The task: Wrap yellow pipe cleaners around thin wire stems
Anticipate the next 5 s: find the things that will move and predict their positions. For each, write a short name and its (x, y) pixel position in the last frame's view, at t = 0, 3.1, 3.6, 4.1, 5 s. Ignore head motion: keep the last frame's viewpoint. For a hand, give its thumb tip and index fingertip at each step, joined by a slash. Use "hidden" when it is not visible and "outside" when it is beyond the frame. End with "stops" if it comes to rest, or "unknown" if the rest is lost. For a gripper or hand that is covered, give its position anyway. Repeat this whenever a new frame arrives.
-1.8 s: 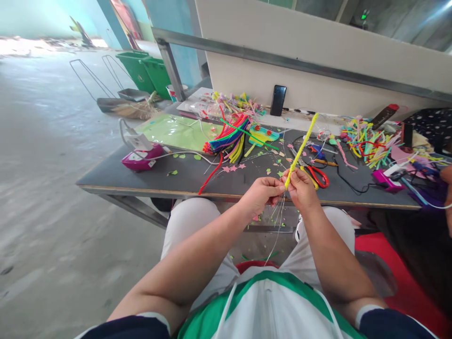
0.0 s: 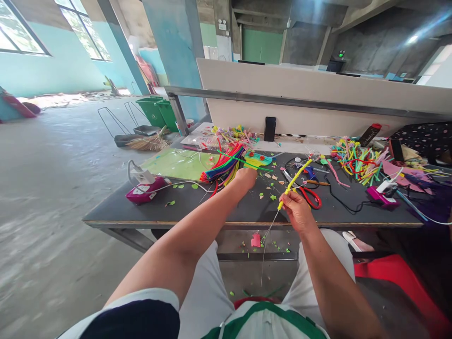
wire stem wrapped in yellow pipe cleaner: (292, 182) (289, 186) (296, 175) (296, 178) (270, 189)
thin white wire: hidden hidden (318, 203) (306, 216) (259, 181)
left hand: (252, 182)/(254, 180) (215, 178)/(213, 178) (281, 211)/(278, 210) (278, 214)/(279, 217) (254, 182)/(255, 185)
right hand: (282, 195)/(282, 200) (280, 194)/(281, 199) (280, 194)/(285, 202) (282, 194)/(288, 205) (265, 207)/(275, 216)

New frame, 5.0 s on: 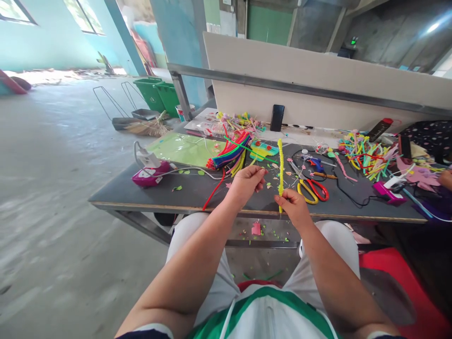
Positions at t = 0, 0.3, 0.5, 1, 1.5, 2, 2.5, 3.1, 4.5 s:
wire stem wrapped in yellow pipe cleaner: (281, 179) (280, 179) (280, 180) (277, 177) (291, 170) (287, 179) (311, 170) (300, 169) (302, 171)
thin white wire: (272, 169) (271, 171) (271, 178) (271, 195) (270, 212) (258, 192) (286, 182) (287, 171) (274, 209)
left hand: (267, 170)/(267, 174) (266, 170)/(266, 173) (265, 171)/(265, 174) (261, 166)/(262, 170) (251, 177)/(252, 177) (245, 173)/(248, 172) (276, 190)/(277, 184) (293, 204)/(289, 205) (283, 190)/(282, 192)
right hand: (276, 197)/(285, 205) (275, 198)/(284, 206) (275, 200)/(282, 207) (274, 199)/(275, 203) (289, 188)/(288, 191) (272, 206)/(275, 204) (289, 193)/(293, 191) (287, 193)/(292, 193) (288, 188)/(287, 188)

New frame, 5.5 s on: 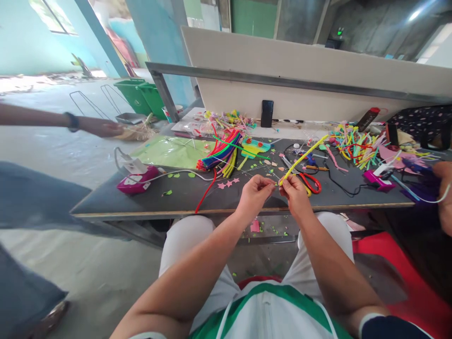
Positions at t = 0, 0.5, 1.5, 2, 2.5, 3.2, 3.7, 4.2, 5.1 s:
wire stem wrapped in yellow pipe cleaner: (297, 164) (307, 159) (304, 161) (301, 162) (300, 162) (298, 162) (297, 163) (288, 159) (292, 163)
yellow pipe cleaner: hidden hidden hidden hidden hidden (177, 106) (281, 189) (227, 204) (224, 207)
left hand: (273, 186)/(270, 186) (260, 181)/(258, 179) (226, 169)/(226, 167) (224, 167)/(227, 166) unknown
right hand: (284, 180)/(283, 183) (289, 178)/(288, 182) (287, 178)/(288, 183) (286, 179)/(286, 183) (285, 180)/(284, 184) (283, 181)/(284, 186) (286, 182)/(290, 185) (279, 186)/(282, 189) (278, 187)/(280, 188)

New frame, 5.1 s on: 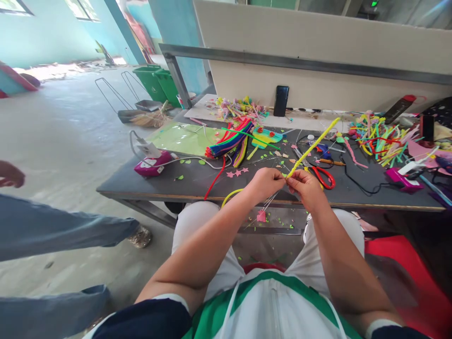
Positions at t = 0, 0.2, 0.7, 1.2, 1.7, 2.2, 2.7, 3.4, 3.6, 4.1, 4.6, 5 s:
wire stem wrapped in yellow pipe cleaner: (306, 154) (308, 153) (318, 159) (316, 162) (338, 169) (353, 184) (317, 217) (301, 219) (299, 212) (302, 224) (299, 230) (297, 230)
yellow pipe cleaner: (232, 195) (232, 195) (275, 232) (293, 180) (290, 229) (293, 233) (254, 204) (254, 204) (252, 207) (255, 214) hidden hidden
left hand: (286, 181)/(282, 187) (287, 181)/(284, 188) (296, 180)/(293, 188) (296, 177)/(298, 176) (301, 176)/(296, 178) (305, 178)/(303, 182) (291, 178)/(286, 176) (290, 181)/(284, 180) (291, 178)/(284, 179) (290, 175)/(285, 180) (283, 177)/(281, 181) (283, 178)/(278, 183)
right hand: (288, 179)/(290, 180) (289, 178)/(292, 180) (297, 178)/(296, 179) (307, 170)/(303, 175) (304, 174)/(299, 177) (305, 179)/(303, 180) (298, 179)/(289, 187) (288, 185)/(284, 187) (288, 182)/(287, 182) (290, 181)/(288, 188) (286, 184)/(283, 191) (285, 185)/(283, 192)

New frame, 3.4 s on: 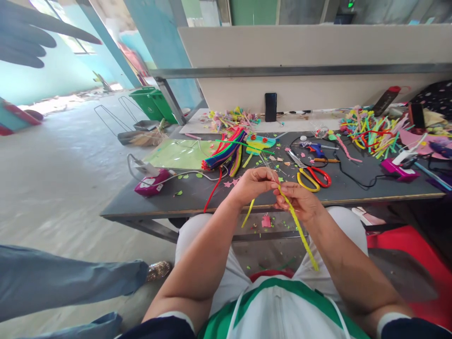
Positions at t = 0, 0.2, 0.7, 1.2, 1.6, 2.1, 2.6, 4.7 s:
wire stem wrapped in yellow pipe cleaner: (296, 221) (293, 214) (299, 226) (297, 233) (295, 233) (287, 223) (283, 207) (263, 190)
yellow pipe cleaner: (249, 212) (248, 215) (252, 222) hidden hidden hidden (236, 226) hidden
left hand: (280, 186)/(276, 185) (282, 183)/(277, 184) (282, 179)/(278, 184) (277, 182)/(275, 186) (276, 182)/(273, 187) (275, 183)/(271, 188) (273, 180)/(268, 186) (253, 174)/(251, 180)

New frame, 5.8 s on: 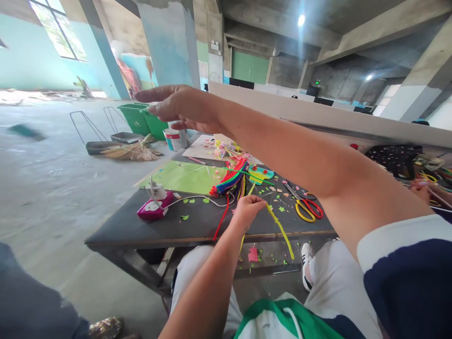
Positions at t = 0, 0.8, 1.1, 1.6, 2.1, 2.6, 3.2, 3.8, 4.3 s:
wire stem wrapped in yellow pipe cleaner: (280, 227) (300, 235) (301, 241) (310, 252) (294, 241) (299, 238) (286, 201) (312, 191) (299, 185)
yellow pipe cleaner: (242, 241) (267, 236) (263, 234) (259, 249) (261, 243) (263, 240) (265, 235) hidden hidden
left hand: (268, 201)/(263, 205) (286, 208)/(281, 211) (289, 213)/(284, 215) (284, 212)/(281, 216) (285, 212)/(283, 215) (283, 209)/(282, 212) (268, 193)/(266, 195) (292, 213)/(299, 209) (293, 213)/(290, 215)
right hand: (153, 110)/(139, 105) (291, 213)/(282, 217) (290, 218)/(287, 219) (286, 215)/(288, 223) (288, 213)/(285, 217) (285, 211)/(285, 213) (301, 213)/(296, 215) (300, 202)/(299, 207) (290, 206)/(292, 211)

